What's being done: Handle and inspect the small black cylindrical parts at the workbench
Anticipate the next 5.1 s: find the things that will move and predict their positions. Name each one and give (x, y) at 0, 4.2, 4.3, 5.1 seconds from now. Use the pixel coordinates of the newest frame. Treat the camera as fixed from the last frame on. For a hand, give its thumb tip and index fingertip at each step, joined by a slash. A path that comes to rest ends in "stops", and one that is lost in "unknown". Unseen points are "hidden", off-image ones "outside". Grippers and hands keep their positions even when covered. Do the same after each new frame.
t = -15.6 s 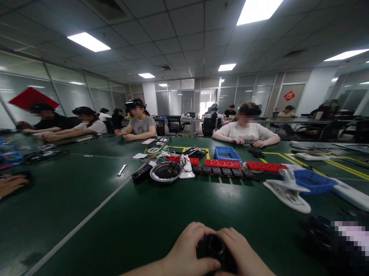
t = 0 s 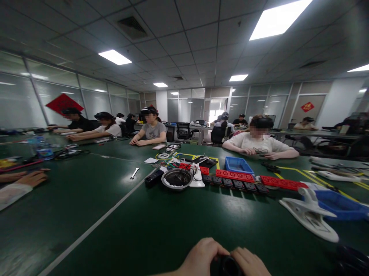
small black cylindrical part: (227, 267) outside stops
left hand: outside/(228, 259) outside/(236, 268) outside/(232, 268) outside/(231, 264)

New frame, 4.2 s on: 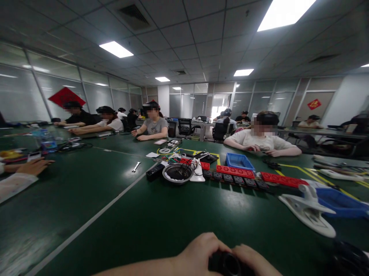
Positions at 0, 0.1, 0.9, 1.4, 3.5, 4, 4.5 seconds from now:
small black cylindrical part: (228, 264) (227, 264) (227, 263) (224, 257) hidden (223, 255) (223, 255)
left hand: outside/(232, 256) outside/(228, 257) outside/(227, 253) outside/(224, 248) (227, 265)/(229, 251) outside/(224, 252) outside/(227, 242)

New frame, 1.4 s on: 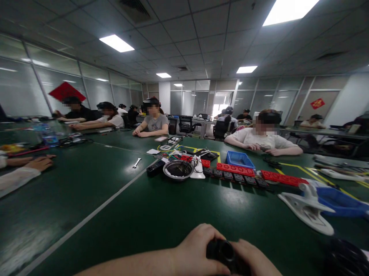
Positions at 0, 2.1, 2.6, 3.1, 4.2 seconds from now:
left hand: outside/(224, 244) (227, 261)/(229, 247) (228, 271)/(224, 248) outside/(227, 238) outside/(231, 253)

